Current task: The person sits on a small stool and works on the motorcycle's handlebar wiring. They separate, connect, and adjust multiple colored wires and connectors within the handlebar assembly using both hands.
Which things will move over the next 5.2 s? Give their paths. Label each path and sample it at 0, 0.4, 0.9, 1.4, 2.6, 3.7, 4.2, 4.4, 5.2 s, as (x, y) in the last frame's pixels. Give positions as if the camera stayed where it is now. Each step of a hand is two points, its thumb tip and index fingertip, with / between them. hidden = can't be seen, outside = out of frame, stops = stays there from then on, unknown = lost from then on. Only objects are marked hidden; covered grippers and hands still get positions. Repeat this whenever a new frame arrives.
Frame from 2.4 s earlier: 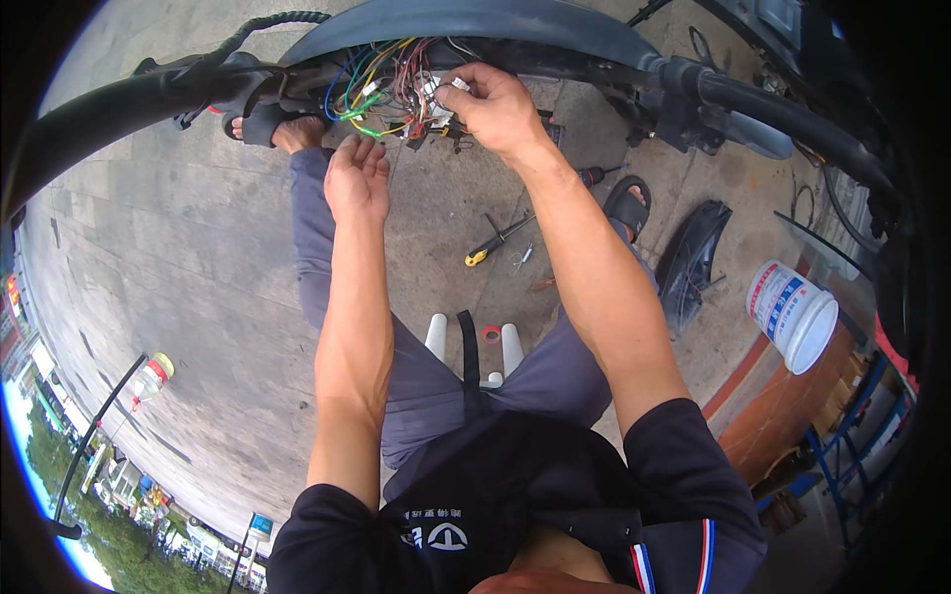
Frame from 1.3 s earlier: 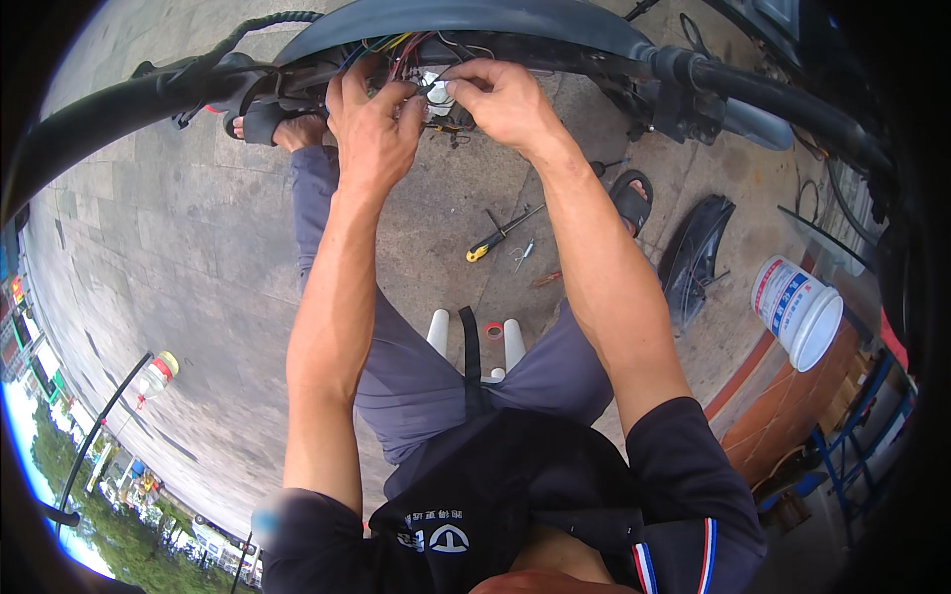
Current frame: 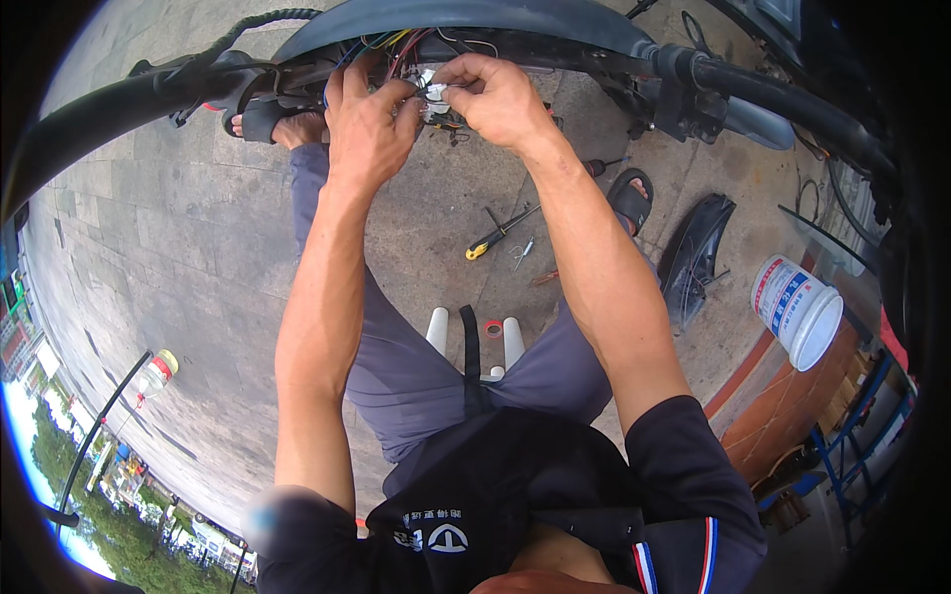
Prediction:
bundle of colored wires with white connectors: (419, 82) (419, 82) (416, 84) (413, 84) (406, 87) (402, 89) stops
left hand: (413, 103)/(413, 88) (414, 103)/(412, 88) (413, 106)/(412, 89) (410, 104)/(410, 91) (334, 280)/(347, 306) (346, 267)/(352, 278) (346, 266)/(352, 277) (349, 266)/(353, 275) (396, 102)/(393, 108)
right hand: (446, 93)/(437, 82) (447, 93)/(436, 83) (446, 92)/(437, 82) (439, 96)/(431, 83) (439, 84)/(439, 74) (432, 78)/(427, 76) (420, 83)/(420, 75) stops

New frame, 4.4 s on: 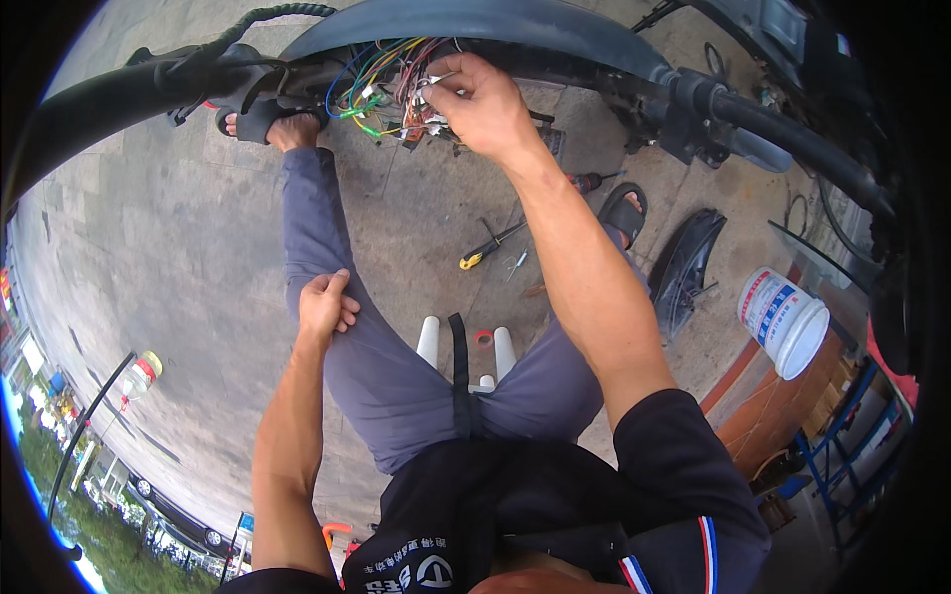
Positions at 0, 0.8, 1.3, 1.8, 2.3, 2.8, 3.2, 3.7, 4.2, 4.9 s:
left hand: (344, 275)/(348, 284) (404, 109)/(399, 115) (391, 103)/(387, 106) (407, 108)/(402, 109) (414, 108)/(411, 118) (404, 110)/(398, 109) (408, 107)/(396, 103) (402, 111)/(392, 110) (410, 111)/(395, 104) (386, 105)/(379, 101)
right hand: (428, 92)/(432, 79) (428, 98)/(429, 87) (428, 104)/(421, 98) (421, 104)/(416, 100) (428, 105)/(428, 104) (432, 98)/(432, 96) (428, 99)/(428, 101) (428, 102)/(435, 97) (431, 111)/(434, 98) (436, 108)/(432, 91)

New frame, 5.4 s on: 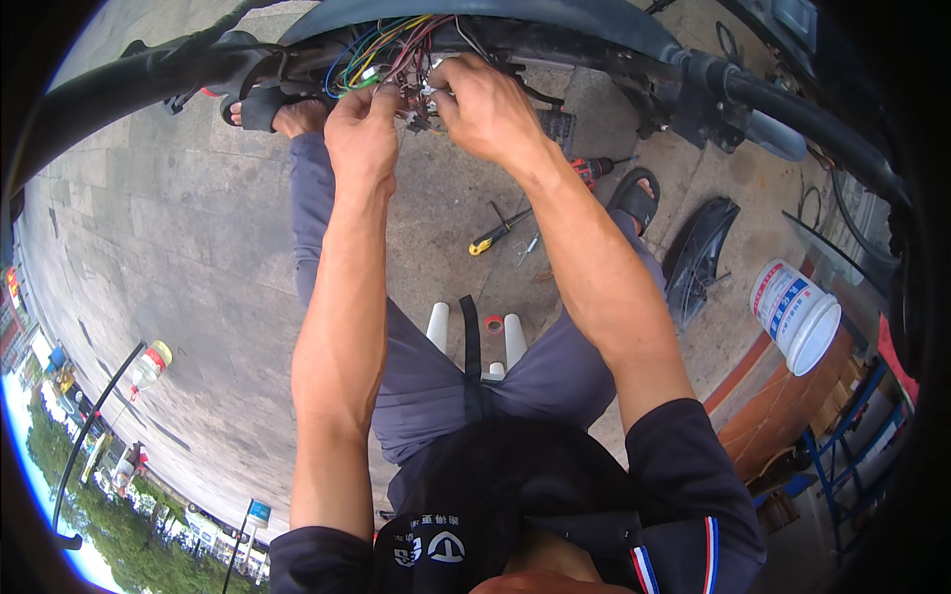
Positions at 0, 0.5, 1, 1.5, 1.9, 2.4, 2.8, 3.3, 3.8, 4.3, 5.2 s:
left hand: (391, 89)/(389, 92) (410, 104)/(402, 75) (417, 88)/(415, 71) (412, 100)/(413, 77) (412, 95)/(408, 81) (413, 94)/(411, 80) stops
right hand: (441, 96)/(441, 80) (440, 84)/(438, 71) (432, 75)/(438, 70) (432, 81)/(434, 77) (427, 79)/(427, 83) (432, 79)/(429, 82) (431, 80)/(433, 87) (432, 80)/(430, 87) (430, 74)/(430, 84) (430, 75)/(432, 81) (439, 84)/(437, 87)

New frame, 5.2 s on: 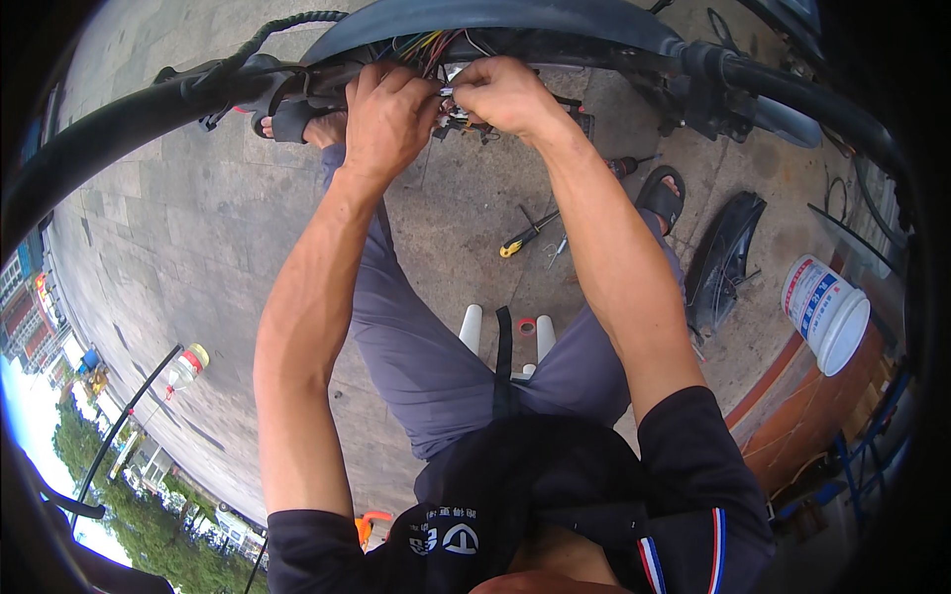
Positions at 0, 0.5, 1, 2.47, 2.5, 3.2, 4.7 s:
left hand: (434, 102)/(433, 89) (437, 102)/(430, 90) (428, 99)/(422, 86) (413, 114)/(406, 100) (414, 114)/(406, 99) (416, 111)/(405, 98) (419, 116)/(414, 104)
right hand: (456, 93)/(455, 96) (458, 95)/(457, 94) (462, 76)/(457, 73) (455, 96)/(457, 94) (456, 96)/(458, 94) (451, 102)/(457, 105) (455, 54)/(448, 41)

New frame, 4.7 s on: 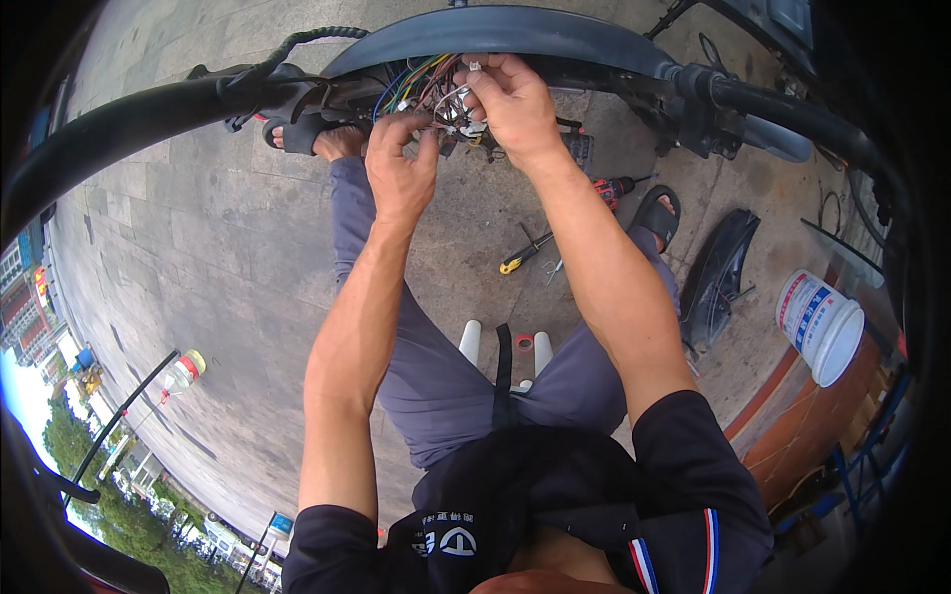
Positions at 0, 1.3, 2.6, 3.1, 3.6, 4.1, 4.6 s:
left hand: (430, 133)/(426, 121) (420, 118)/(414, 102) (376, 110)/(377, 108) (384, 99)/(389, 99) (446, 113)/(446, 98) (419, 99)/(413, 91) (439, 115)/(439, 100)
right hand: (467, 74)/(461, 62) (453, 104)/(452, 90) (475, 93)/(479, 85) (471, 118)/(468, 100) (466, 110)/(466, 87) (509, 82)/(500, 73) (472, 101)/(467, 93)

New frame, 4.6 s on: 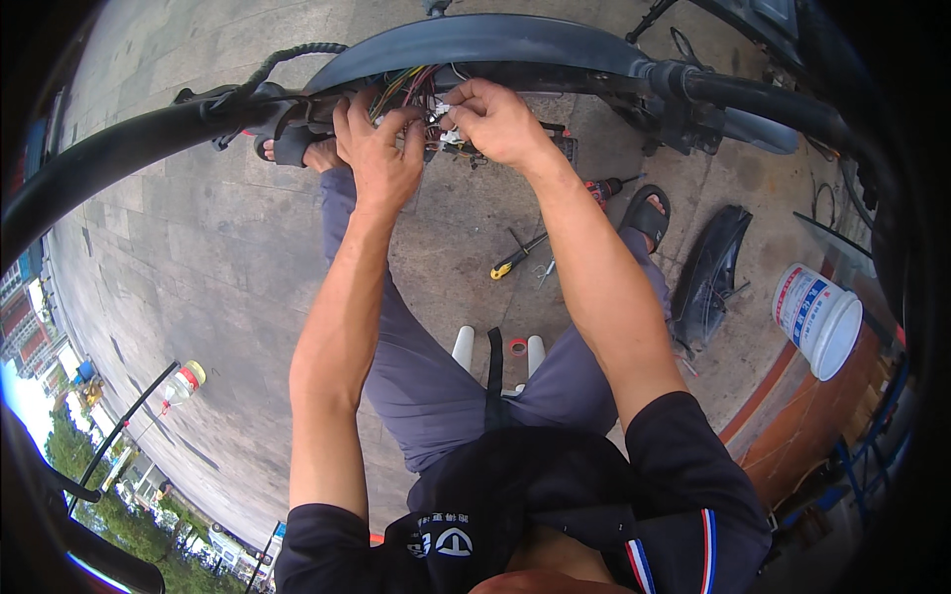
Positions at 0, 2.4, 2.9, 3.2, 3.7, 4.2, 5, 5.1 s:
bundle of colored wires with white connectors: (425, 107) (403, 103) stops
right hand: (451, 110)/(446, 102) (432, 124)/(427, 115) (425, 129)/(418, 121) (413, 127)/(409, 116) (416, 125)/(408, 118) (414, 114)/(409, 108) (426, 109)/(422, 101) (427, 107)/(424, 97)

